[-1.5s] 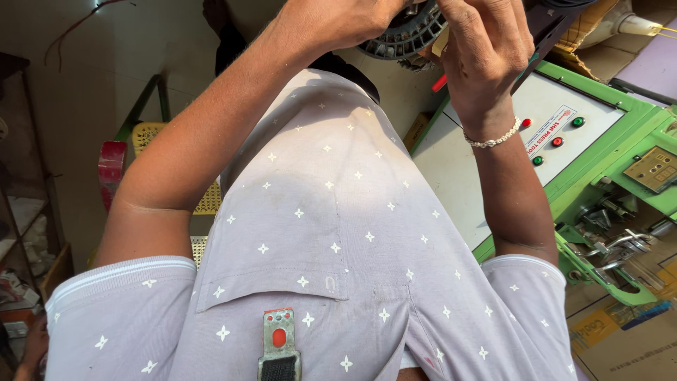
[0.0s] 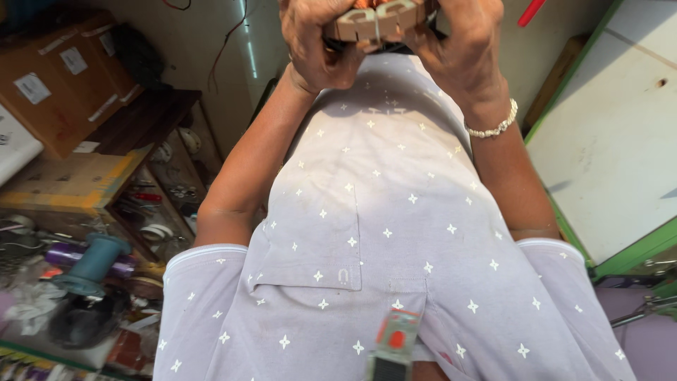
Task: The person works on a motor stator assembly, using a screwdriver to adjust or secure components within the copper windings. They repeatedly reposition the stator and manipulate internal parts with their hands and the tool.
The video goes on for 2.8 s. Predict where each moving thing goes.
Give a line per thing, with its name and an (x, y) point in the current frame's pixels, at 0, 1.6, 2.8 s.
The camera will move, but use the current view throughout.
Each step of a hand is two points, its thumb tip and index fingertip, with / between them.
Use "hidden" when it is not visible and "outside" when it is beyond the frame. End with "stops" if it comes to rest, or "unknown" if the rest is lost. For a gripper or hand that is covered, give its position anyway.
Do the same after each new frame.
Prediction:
motor stator with copper windings and shaft: (379, 19) hidden (451, 10)
right hand: (393, 24)/outside outside (479, 33)/(462, 32)

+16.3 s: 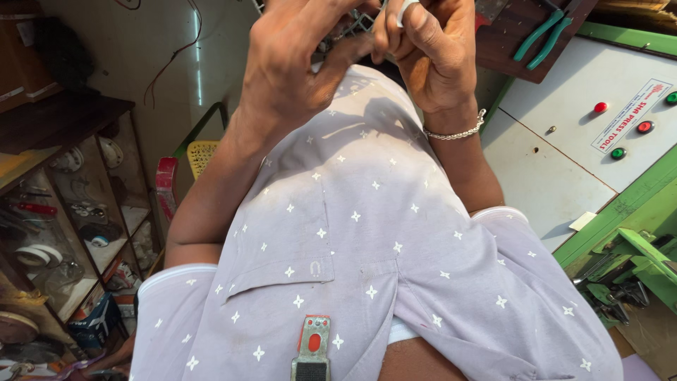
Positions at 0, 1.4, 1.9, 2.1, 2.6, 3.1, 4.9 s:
motor stator with copper windings and shaft: (354, 8) hidden (350, 15) (352, 2) outside outside hidden
yellow-handled screwdriver: hidden hidden hidden hidden hidden (394, 2) outside
small white insulation piece: (406, 11) hidden hidden hidden outside outside hidden

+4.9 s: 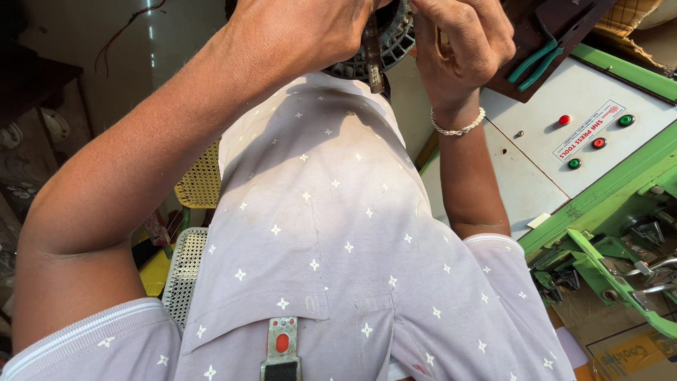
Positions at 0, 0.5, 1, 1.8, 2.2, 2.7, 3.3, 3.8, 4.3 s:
yellow-handled screwdriver: (444, 40) hidden hidden (400, 64) hidden hidden hidden hidden hidden
right hand: outside (424, 5)/outside outside (389, 14)/(378, 3) (393, 15)/(376, 5) (391, 20)/(379, 7) (394, 16)/(381, 8) (384, 17)/(374, 9) (392, 38)/(379, 16)

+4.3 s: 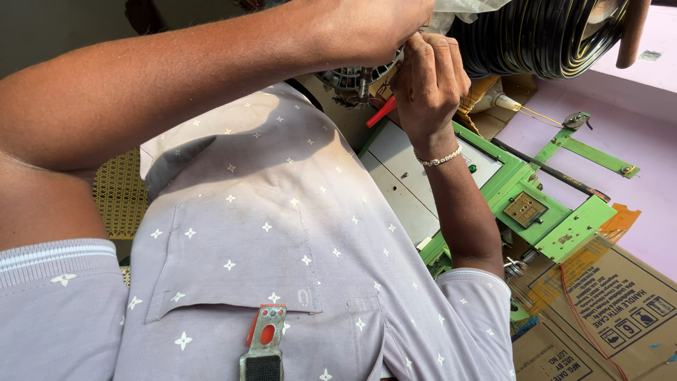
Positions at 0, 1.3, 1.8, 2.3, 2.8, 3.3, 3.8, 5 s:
motor stator with copper windings and shaft: (416, 13) (352, 65) (374, 55) (387, 38) (396, 39) (393, 39) (395, 41) (401, 58)
right hand: (402, 57)/(409, 35) (386, 66)/(401, 76) (387, 60)/(410, 55) (389, 63)/(420, 28) (393, 65)/(431, 27) (392, 65)/(412, 35) (396, 66)/(418, 30) (405, 76)/(417, 42)

